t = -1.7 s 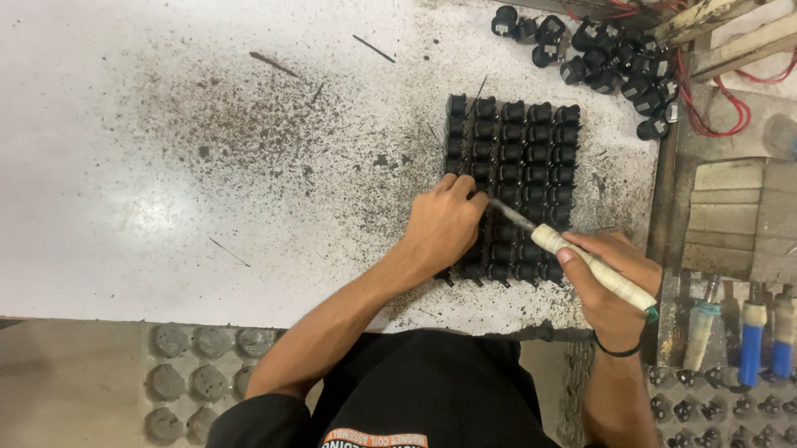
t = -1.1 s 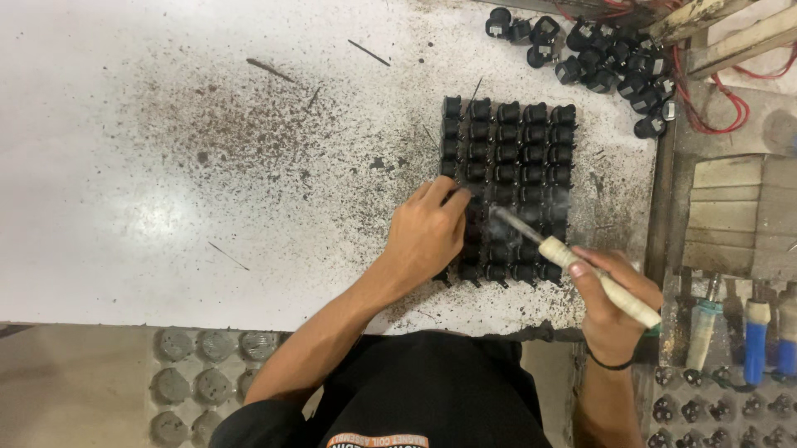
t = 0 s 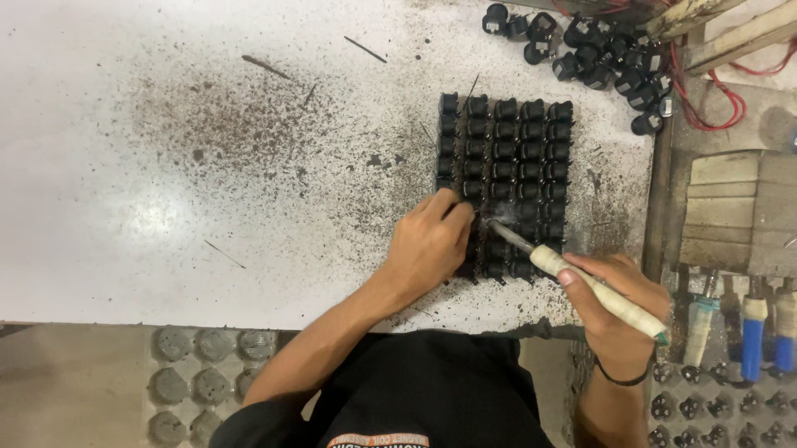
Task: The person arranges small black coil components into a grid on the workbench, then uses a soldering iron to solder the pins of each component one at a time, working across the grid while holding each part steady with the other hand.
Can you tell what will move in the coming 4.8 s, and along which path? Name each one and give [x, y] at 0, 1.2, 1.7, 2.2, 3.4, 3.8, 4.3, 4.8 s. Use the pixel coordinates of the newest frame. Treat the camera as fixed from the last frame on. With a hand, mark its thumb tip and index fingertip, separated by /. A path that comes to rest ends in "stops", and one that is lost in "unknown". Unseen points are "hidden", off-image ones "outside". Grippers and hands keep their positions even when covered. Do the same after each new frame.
soldering iron with white taped handle: [578, 279] [554, 303] [562, 334] [552, 333] [554, 358] [546, 361] [546, 358] [533, 358]
thin solder wire: hidden hidden hidden hidden [358, 330] [362, 330] [352, 331] [342, 332]
left hand: [462, 223]/[466, 215] [464, 252]/[474, 237] [453, 273]/[460, 257] [461, 278]/[471, 263] [453, 297]/[465, 283] [460, 297]/[470, 281] [408, 295]/[431, 270] [420, 298]/[438, 282]
right hand: [564, 271]/[573, 256] [538, 293]/[548, 280] [557, 329]/[566, 314] [538, 323]/[547, 313] [544, 352]/[554, 338] [529, 348]/[539, 341] [541, 356]/[545, 338] [520, 350]/[529, 339]

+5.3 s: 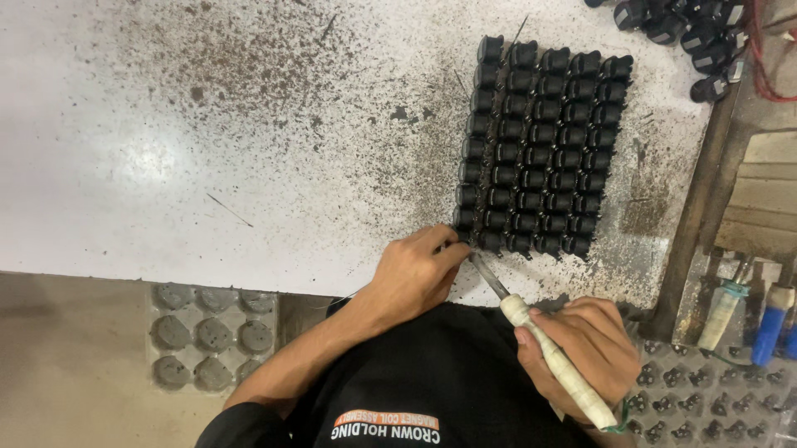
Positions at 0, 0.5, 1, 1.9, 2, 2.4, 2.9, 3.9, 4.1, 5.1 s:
soldering iron with white taped handle: [540, 340] [562, 312] [552, 313] [567, 284] [566, 281] [556, 283] [577, 257] [557, 250] [586, 244] [573, 219]
left hand: [455, 265]/[466, 250] [442, 246]/[464, 224] [456, 246]/[468, 230] [455, 223]/[469, 204] [456, 223]/[468, 206] [466, 227]/[471, 207] [447, 205]/[464, 183] [467, 194]/[471, 184] [455, 198]/[471, 180] [475, 177]/[478, 165]
right hand: [518, 329]/[534, 316] [557, 308]/[567, 294] [536, 300]/[547, 289] [558, 275]/[570, 262] [554, 272]/[565, 258] [531, 268]/[545, 256] [573, 249]/[581, 234] [540, 240]/[555, 226] [572, 238]/[583, 221] [552, 203]/[566, 190]

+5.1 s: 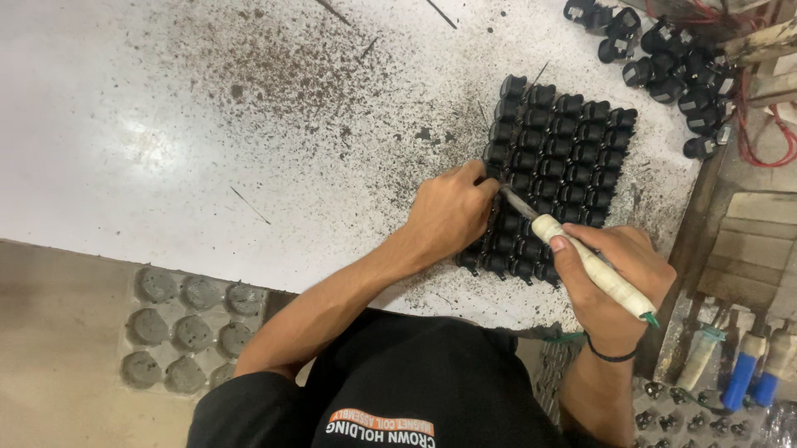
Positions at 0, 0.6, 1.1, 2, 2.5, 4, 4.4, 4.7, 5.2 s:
soldering iron with white taped handle: [575, 251] [590, 239] [587, 235] [593, 220] [598, 205] [611, 193] [601, 178] [601, 174] [602, 167]
thin solder wire: hidden [368, 297] [356, 299] [361, 294] [350, 292] [371, 279] [351, 290] hidden hidden
left hand: [483, 203]/[487, 192] [492, 178]/[507, 169] [475, 175]/[483, 168] [492, 169]/[495, 161] [486, 126]/[508, 112] [540, 77]/[563, 70] [485, 114]/[504, 105] [492, 128]/[497, 122] [494, 124]/[503, 115]
right hand: [557, 235]/[571, 224] [594, 234]/[594, 225] [585, 235]/[591, 219] [588, 214]/[595, 204] [600, 205]/[607, 190] [610, 181]/[614, 171] [602, 175]/[609, 161] [599, 170]/[607, 156] [594, 159]/[603, 144]

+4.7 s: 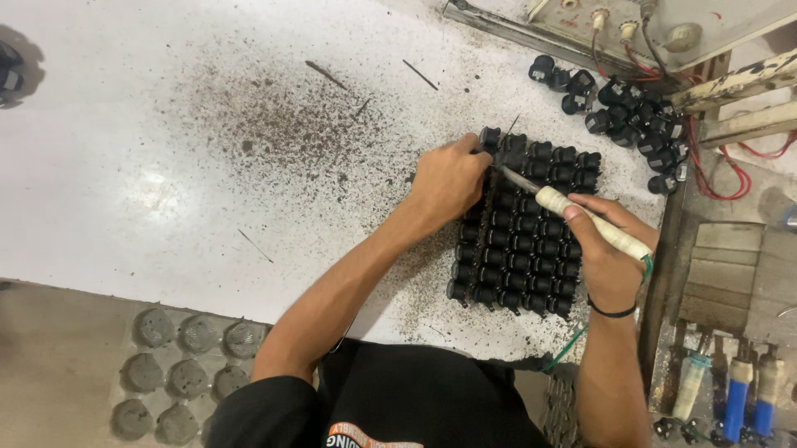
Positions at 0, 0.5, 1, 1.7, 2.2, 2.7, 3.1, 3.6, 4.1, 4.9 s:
soldering iron with white taped handle: [573, 212] [572, 205] [577, 204] [578, 191] [577, 185] [575, 183] [573, 181] [663, 310] [696, 431] [720, 363]
thin solder wire: hidden hidden hidden hidden hidden hidden [355, 319] [363, 300] [542, 380] [528, 386]
left hand: [475, 172]/[479, 167] [477, 169]/[485, 161] [479, 172]/[481, 161] [474, 149]/[480, 148] [481, 156]/[486, 151] [487, 151]/[489, 149] [480, 139]/[481, 138] [486, 120]/[485, 117] [538, 375]/[547, 378] [524, 384]/[527, 383]
right hand: [571, 208]/[576, 195] [565, 198]/[571, 185] [572, 199]/[577, 187] [577, 189]/[581, 177] [574, 179]/[578, 168] [570, 177]/[575, 167] [566, 174]/[572, 165] [673, 312]/[670, 300] outside/[684, 431] [710, 384]/[733, 388]

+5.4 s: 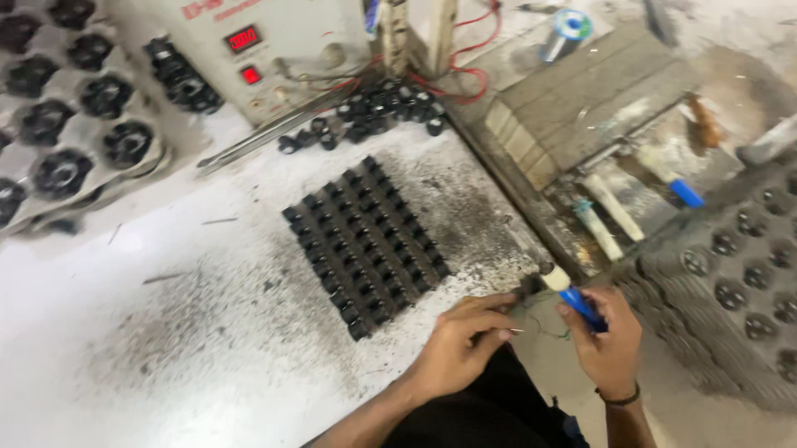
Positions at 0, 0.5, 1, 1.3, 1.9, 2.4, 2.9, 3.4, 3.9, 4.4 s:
soldering iron with blue handle: [558, 281] [430, 259] [457, 283] [474, 339] [464, 349] [463, 345] [456, 342] [456, 349] [463, 324] [451, 319]
thin solder wire: [512, 331] [443, 282] [397, 335] [358, 337] [369, 331] [367, 332] [366, 334] [367, 334] [350, 327] [361, 314]
left hand: [505, 335]/[513, 325] [438, 284]/[447, 277] [383, 349]/[389, 332] [355, 351]/[356, 333] [369, 350]/[369, 332] [369, 354]/[366, 335] [369, 356]/[366, 335] [366, 354]/[364, 335] [349, 346]/[343, 332] [363, 335]/[361, 319]
right hand: [563, 306]/[580, 294] [469, 324]/[469, 312] [502, 286]/[460, 269] [476, 342]/[468, 324] [462, 352]/[459, 334] [462, 347]/[459, 329] [456, 349]/[453, 330] [455, 349]/[451, 330] [464, 324]/[462, 307] [452, 320]/[449, 309]

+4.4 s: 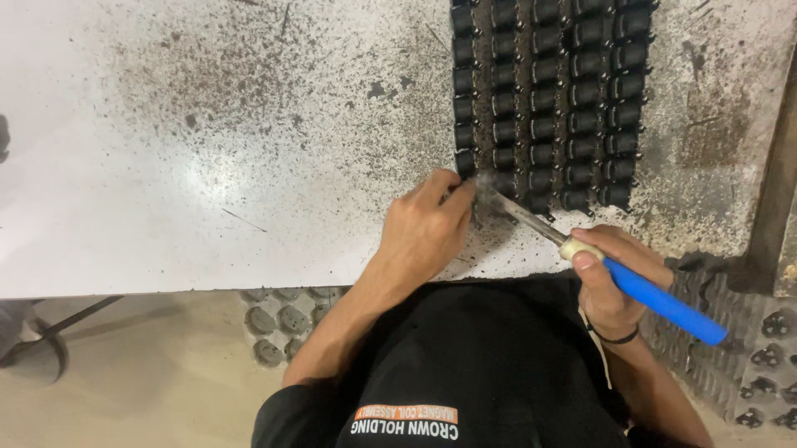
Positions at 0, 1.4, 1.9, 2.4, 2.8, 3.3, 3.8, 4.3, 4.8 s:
soldering iron with blue handle: [598, 260] [604, 259] [641, 240] [603, 233] [608, 224] [614, 225] [617, 224] [636, 219] [608, 202]
thin solder wire: [472, 180] [470, 182] [472, 186] [472, 156] [472, 153] [471, 160] [466, 157] [475, 150] [469, 125]
left hand: [461, 204]/[471, 187] [460, 198]/[468, 183] [450, 205]/[462, 190] [458, 175]/[468, 159] [462, 172]/[470, 158] [462, 180]/[468, 168] [461, 172]/[466, 164] [469, 167]/[476, 154] [446, 143]/[470, 120]
right hand: [583, 252]/[578, 232] [590, 249]/[588, 227] [633, 233]/[625, 212] [588, 222]/[584, 206] [595, 215]/[585, 202] [599, 215]/[590, 204] [604, 212]/[595, 200] [625, 207]/[615, 192] [595, 190]/[593, 172]

